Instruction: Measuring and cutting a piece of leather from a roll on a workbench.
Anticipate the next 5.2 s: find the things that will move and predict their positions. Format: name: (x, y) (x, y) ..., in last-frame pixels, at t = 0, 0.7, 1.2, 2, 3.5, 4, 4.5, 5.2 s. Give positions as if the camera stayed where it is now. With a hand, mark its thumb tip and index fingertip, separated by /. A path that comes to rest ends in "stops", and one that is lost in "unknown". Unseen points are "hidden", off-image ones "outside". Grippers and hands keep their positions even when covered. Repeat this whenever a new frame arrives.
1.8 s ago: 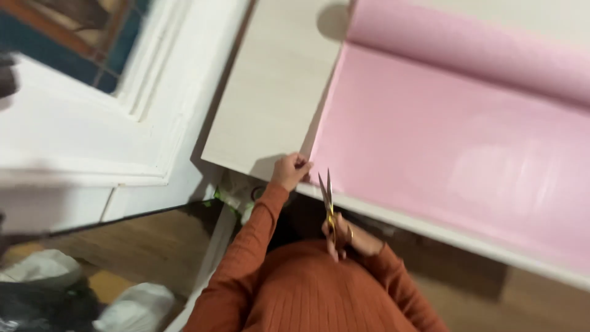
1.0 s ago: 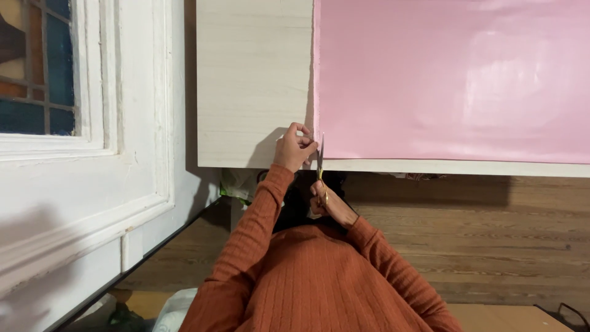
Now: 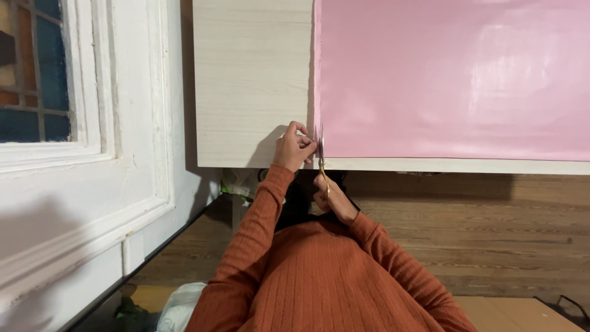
gold-handled scissors: (322, 163) (322, 156) (321, 146) (322, 134) (326, 105) (325, 98) (327, 96) (327, 101)
thin pink leather strip: hidden hidden (312, 137) (313, 136) (317, 127) (315, 130) (314, 129) (311, 88)
left hand: (315, 143)/(305, 135) (313, 145)/(303, 137) (312, 147)/(301, 139) (309, 149)/(300, 141) (312, 150)/(303, 140) (310, 156)/(302, 145) (309, 154)/(301, 142) (318, 73)/(312, 77)
right hand: (320, 177)/(321, 189) (319, 170)/(319, 182) (319, 161)/(316, 172) (318, 146)/(311, 156) (325, 115)/(323, 130) (327, 103)/(321, 124) (330, 100)/(324, 121) (339, 92)/(324, 119)

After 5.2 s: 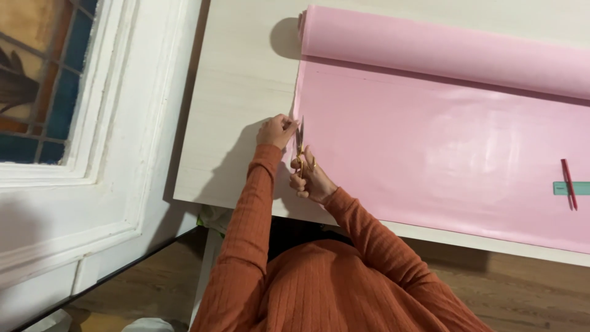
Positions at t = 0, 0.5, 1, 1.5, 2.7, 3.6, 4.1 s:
gold-handled scissors: (300, 152) (299, 146) (295, 142) (295, 140) (299, 122) (298, 111) (299, 103)
left hand: (297, 121)/(292, 123) (293, 127)/(288, 130) (292, 130)/(291, 135) (289, 131)/(287, 137) (289, 139)/(287, 139) (288, 141)/(283, 144) (284, 143)/(283, 146)
right hand: (311, 145)/(297, 167) (302, 149)/(294, 170) (296, 151)/(290, 153) (290, 157)/(284, 160) (298, 134)/(292, 148) (299, 122)/(288, 139) (297, 114)/(286, 123)

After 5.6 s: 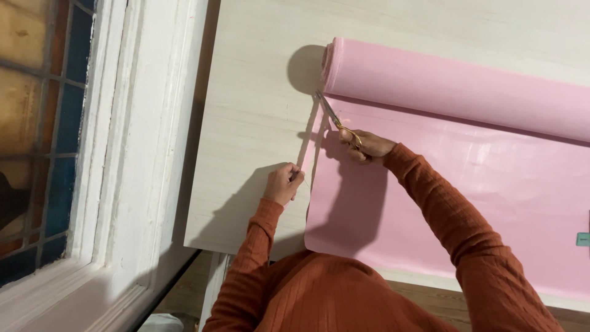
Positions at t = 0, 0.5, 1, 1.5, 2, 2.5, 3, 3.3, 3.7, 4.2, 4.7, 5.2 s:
gold-handled scissors: (338, 124) (342, 160) (404, 193) (414, 212) (528, 303) stops
thin pink leather strip: (302, 159) (288, 142) (271, 174) (330, 197) outside outside outside outside outside outside hidden hidden
left hand: (304, 173)/(300, 178) (286, 169)/(282, 166) (264, 194)/(284, 174) (337, 196)/(336, 188) outside outside outside outside outside outside outside outside
right hand: (345, 130)/(345, 145) (342, 184)/(342, 184) (396, 210)/(388, 211) (411, 230)/(415, 227) outside outside outside outside outside outside outside outside

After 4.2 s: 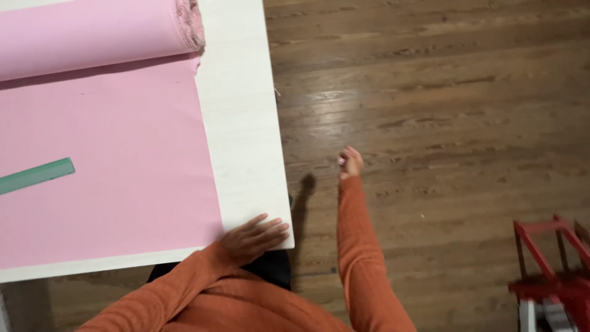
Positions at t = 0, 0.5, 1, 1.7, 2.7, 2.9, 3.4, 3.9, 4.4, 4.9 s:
green plastic ruler: (35, 175) (35, 175) (35, 175) (35, 175) (71, 200) (100, 170) (109, 143) (104, 143) (108, 141) (110, 141)
red pencil: outside outside outside outside (107, 240) (130, 218) (180, 167) (181, 167) (181, 165) (180, 162)
left hand: (270, 243)/(285, 231) (260, 256)/(281, 240) (275, 259)/(290, 240) (2, 222)/outside (28, 242)/(22, 214) (56, 211)/(47, 182) (79, 184)/(67, 155) (78, 181)/(63, 155) (83, 180)/(69, 155) (85, 179)/(70, 153)
right hand: (347, 149)/(349, 145) (327, 133)/(306, 133) (361, 174)/(360, 174) (103, 143)/(107, 146) (112, 237)/(106, 221) (125, 220)/(126, 198) (158, 173)/(168, 145) (165, 170)/(171, 141) (166, 168)/(173, 138) (169, 166)/(173, 136)

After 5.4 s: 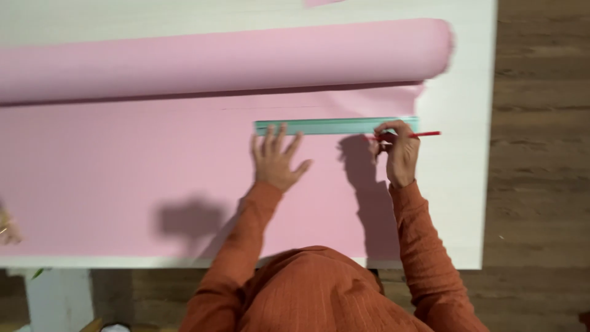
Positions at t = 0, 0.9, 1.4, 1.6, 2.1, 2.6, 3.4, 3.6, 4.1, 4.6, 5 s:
green plastic ruler: (336, 126) (348, 121) (346, 121) (347, 124) (341, 124) stops
red pencil: (412, 135) (286, 109) (284, 107) (292, 104) (330, 157) (330, 156) (330, 157) (330, 157) (330, 155) (329, 153) (336, 154)
left hand: (310, 162)/(299, 133) (319, 168)/(310, 141) (317, 168)/(307, 141) (317, 170)/(308, 142) (319, 167)/(308, 131) (322, 168)/(305, 129) stops
right hand: (413, 127)/(384, 134) (270, 114)/(282, 110) (270, 112)/(280, 108) (274, 109)/(284, 108) (331, 135)/(338, 116) (330, 134)/(338, 115) (328, 133)/(339, 115) (329, 132)/(339, 114) (328, 131)/(338, 113) (328, 131)/(337, 112) (341, 126)/(345, 109)

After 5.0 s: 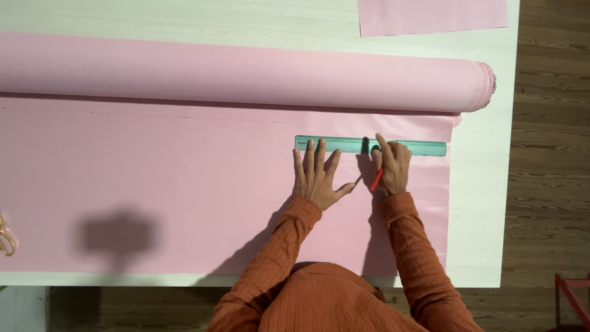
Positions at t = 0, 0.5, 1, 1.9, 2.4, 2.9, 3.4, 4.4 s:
green plastic ruler: (371, 146) (372, 144) (372, 143) (370, 144) (371, 146) (373, 155) (378, 174) (377, 171)
red pencil: (378, 178) (329, 130) (328, 129) (329, 127) (329, 126) (500, 220) (556, 255) (507, 298)
left hand: (353, 186)/(337, 148) (338, 189)/(334, 160) (335, 188)/(334, 158) (339, 188)/(333, 161) (334, 189)/(332, 159) (352, 190)/(345, 154) (342, 198)/(344, 168) (340, 193)/(339, 164)
right hand: (376, 151)/(380, 135) (308, 133)/(314, 130) (305, 131)/(315, 130) (305, 133)/(313, 132) (308, 129)/(314, 127) (489, 197)/(492, 144) (534, 220)/(529, 203) (497, 294)/(466, 291)

